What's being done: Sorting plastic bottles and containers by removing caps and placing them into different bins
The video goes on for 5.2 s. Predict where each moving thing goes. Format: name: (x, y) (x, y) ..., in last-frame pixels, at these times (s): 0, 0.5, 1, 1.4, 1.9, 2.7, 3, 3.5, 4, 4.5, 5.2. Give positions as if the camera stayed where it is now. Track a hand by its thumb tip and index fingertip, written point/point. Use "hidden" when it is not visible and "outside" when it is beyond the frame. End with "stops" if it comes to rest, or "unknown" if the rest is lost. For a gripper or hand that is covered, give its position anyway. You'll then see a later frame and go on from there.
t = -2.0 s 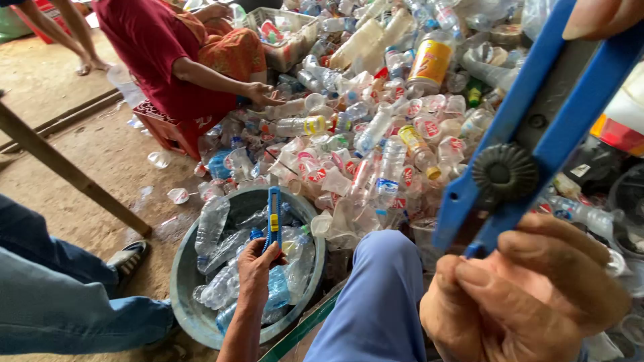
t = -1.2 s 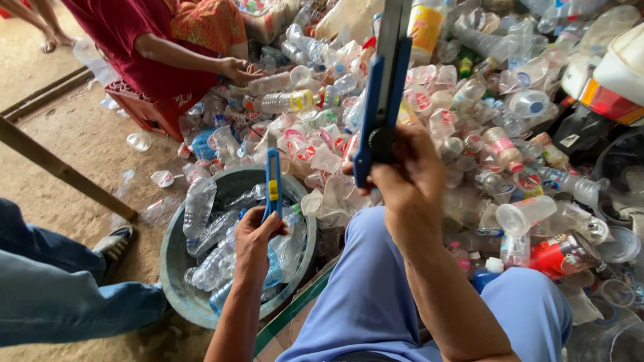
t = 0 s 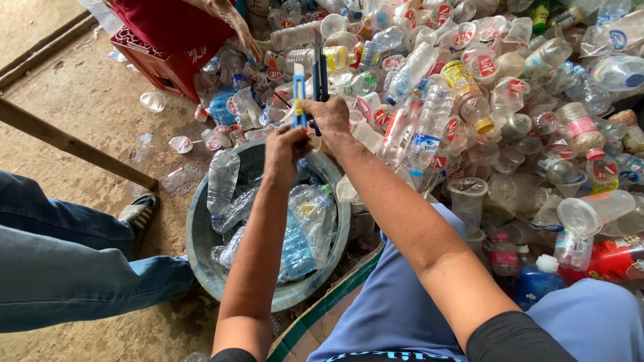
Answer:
large blue utility knife: (320, 80) (346, 91) (379, 101) (432, 123) (560, 188) outside outside outside outside outside (476, 122)
small blue utility knife with yellow slider: (299, 101) (268, 54) (238, 41) hidden hidden hidden hidden hidden hidden hidden hidden
clear Aqua water bottle: (430, 129) (430, 129) (430, 129) (430, 129) (430, 129) (430, 129) (430, 129) (430, 129) (430, 129) (430, 129) (461, 126)
blue and white Aqua label: (425, 144) (425, 144) (425, 144) (425, 144) (425, 144) (425, 144) (425, 144) (425, 144) (425, 144) (425, 144) (454, 134)
left hand: (302, 129)/(296, 127) (271, 69)/(269, 73) (238, 53)/(241, 52) (340, 96)/(341, 104) (555, 196)/(571, 182) outside outside outside outside outside (423, 129)/(434, 123)
right hand: (302, 105)/(314, 109) (331, 109)/(341, 117) (365, 124)/(371, 116) (424, 147)/(424, 149) (533, 227)/(574, 232) outside outside (641, 269)/outside (643, 266)/outside outside (459, 115)/(461, 117)

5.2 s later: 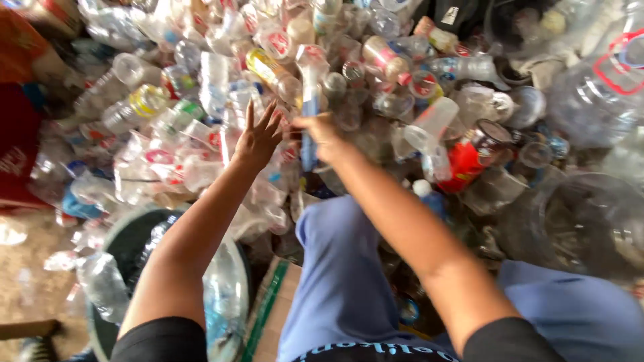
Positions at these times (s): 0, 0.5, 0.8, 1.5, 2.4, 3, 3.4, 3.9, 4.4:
large blue utility knife: (309, 121) (383, 118) (472, 124) outside outside outside outside outside outside
clear Aqua water bottle: (294, 129) (315, 120) (393, 136) outside outside outside (640, 317) outside outside
light blue bottle cap: (274, 177) (350, 100) (449, 130) outside hidden hidden hidden hidden hidden
blue and white Aqua label: (294, 140) (311, 125) (403, 137) outside outside outside outside hidden hidden
left hand: (274, 144)/(281, 133) (317, 146)/(299, 116) (392, 164)/(388, 123) outside (642, 199)/outside outside outside outside (609, 208)/(631, 223)
right hand: (291, 122)/(295, 121) (373, 102)/(368, 111) (453, 116)/(455, 132) outside outside outside outside outside outside

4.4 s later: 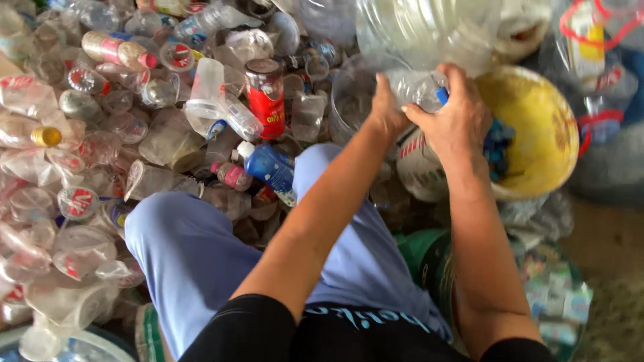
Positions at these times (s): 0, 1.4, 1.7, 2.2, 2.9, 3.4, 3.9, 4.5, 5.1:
large blue utility knife: (442, 94) outside (68, 307) (311, 96) (251, 17) (323, 117) (352, 146) (330, 120) (527, 163)
clear Aqua water bottle: (413, 90) outside outside hidden hidden hidden hidden hidden hidden
clear bottle with pale yellow neck ring: (18, 227) (18, 227) (18, 227) outside (246, 108) (272, 91) (249, 75) (270, 112) (338, 89)
pink and red label: (15, 229) (15, 229) (15, 229) outside (255, 129) (282, 109) (264, 91) (277, 126) (469, 164)
left hand: (382, 68)/(403, 72) outside outside (45, 197)/(4, 219) (256, 110)/(237, 56) (226, 35)/(262, 44) (174, 12)/(208, 25) (201, 42)/(231, 56) (236, 32)/(261, 46)
right hand: (412, 107)/(442, 70) outside (48, 326)/(68, 317) (306, 52)/(303, 49) (221, 53)/(231, 42) (317, 125)/(323, 89) (346, 158)/(353, 124) (311, 117)/(324, 123) (513, 165)/(521, 170)

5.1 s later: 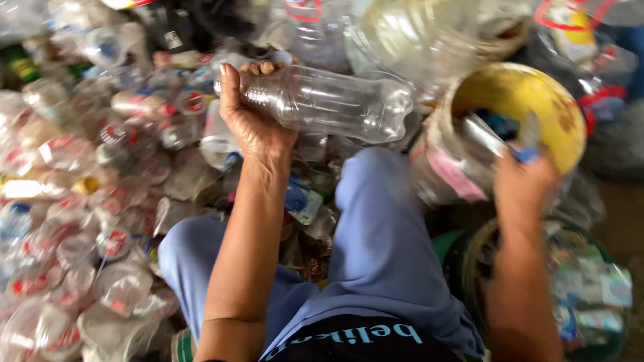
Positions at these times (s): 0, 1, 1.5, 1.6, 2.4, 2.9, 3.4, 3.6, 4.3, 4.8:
large blue utility knife: (525, 146) (508, 146) (523, 135) (518, 137) (139, 267) outside (100, 227) (248, 136) (225, 108) (370, 96)
clear bottle with pale yellow neck ring: (322, 103) (467, 130) (463, 122) (462, 122) outside outside hidden hidden hidden hidden
clear tea bottle with yellow neck ring: (42, 187) (42, 187) (42, 187) (42, 187) (42, 187) (42, 187) (42, 187) (42, 187) (137, 128) (289, 117)
yellow bottle cap: (86, 186) (86, 186) (86, 186) (86, 186) (86, 186) (86, 186) (86, 186) (86, 186) (219, 117) (352, 110)
yellow and orange label: (20, 187) (20, 187) (20, 187) (20, 187) (20, 187) (20, 187) (20, 187) (20, 187) (97, 136) (246, 122)
left hand: (223, 67)/(247, 76) (477, 152)/(469, 114) (472, 140)/(458, 118) (477, 138)/(463, 116) (35, 317)/(26, 297) outside (91, 285)/(35, 281) (80, 183)/(66, 150) (200, 134)/(181, 103) (331, 135)/(324, 91)
right hand: (512, 149)/(520, 153) (460, 172)/(480, 150) (474, 141)/(488, 138) (476, 138)/(490, 138) (127, 306)/(121, 272) outside (80, 234)/(68, 239) (217, 141)/(221, 128) (204, 112)/(219, 102) (348, 102)/(354, 98)

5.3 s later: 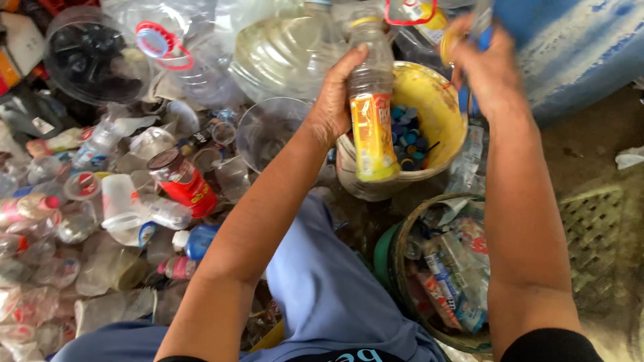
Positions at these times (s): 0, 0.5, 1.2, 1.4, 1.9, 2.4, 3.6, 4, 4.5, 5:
large blue utility knife: (477, 50) (401, 128) (478, 188) (453, 161) (507, 257) (371, 178) (315, 157) outside outside (134, 212)
clear tea bottle with yellow neck ring: (371, 101) (377, 94) (393, 100) (411, 118) (381, 107) (257, 148) (226, 132) outside outside hidden
yellow and orange label: (373, 134) (384, 128) (406, 130) (420, 156) (463, 247) (462, 236) stops
clear Le Minerale bottle: (163, 212) (163, 212) (163, 212) (163, 212) (163, 212) (163, 212) (163, 212) (163, 212) (163, 212) (173, 203)
left hand: (363, 52)/(381, 53) (364, 54)/(350, 54) (369, 43)/(369, 47) (388, 66)/(394, 65) (320, 59)/(349, 46) (188, 113)/(215, 91) (160, 192)/(172, 179) outside outside outside
right hand: (449, 46)/(450, 28) (397, 139)/(411, 108) (453, 199)/(470, 180) (425, 173)/(448, 159) (487, 260)/(511, 260) (339, 218)/(355, 147) (286, 122)/(281, 99) outside outside (119, 238)/(132, 229)

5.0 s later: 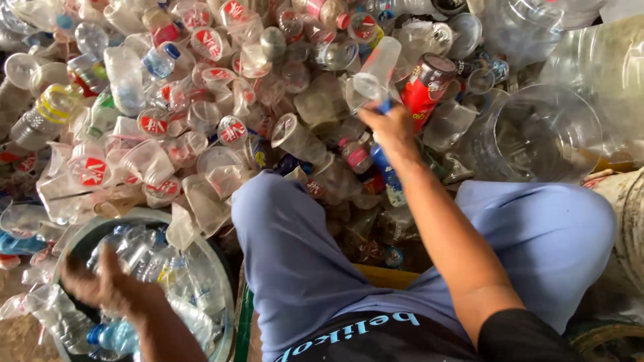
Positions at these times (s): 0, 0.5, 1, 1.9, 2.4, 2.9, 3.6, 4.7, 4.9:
large blue utility knife: (382, 109) (399, 116) (440, 174) outside outside outside outside outside outside
clear Le Minerale bottle: (387, 115) (385, 113) (388, 117) (494, 165) outside outside outside outside outside
pale blue bottle cap: hidden hidden (364, 23) outside hidden hidden hidden hidden hidden
green and blue Le Minerale label: hidden hidden (400, 155) (486, 219) outside outside outside outside outside
left hand: (106, 251)/(70, 251) (337, 125)/(317, 106) (420, 103)/(391, 82) (511, 183)/(516, 148) outside outside outside outside outside
right hand: (355, 120)/(363, 120) (381, 119)/(397, 121) (407, 172)/(416, 160) outside outside outside outside outside outside

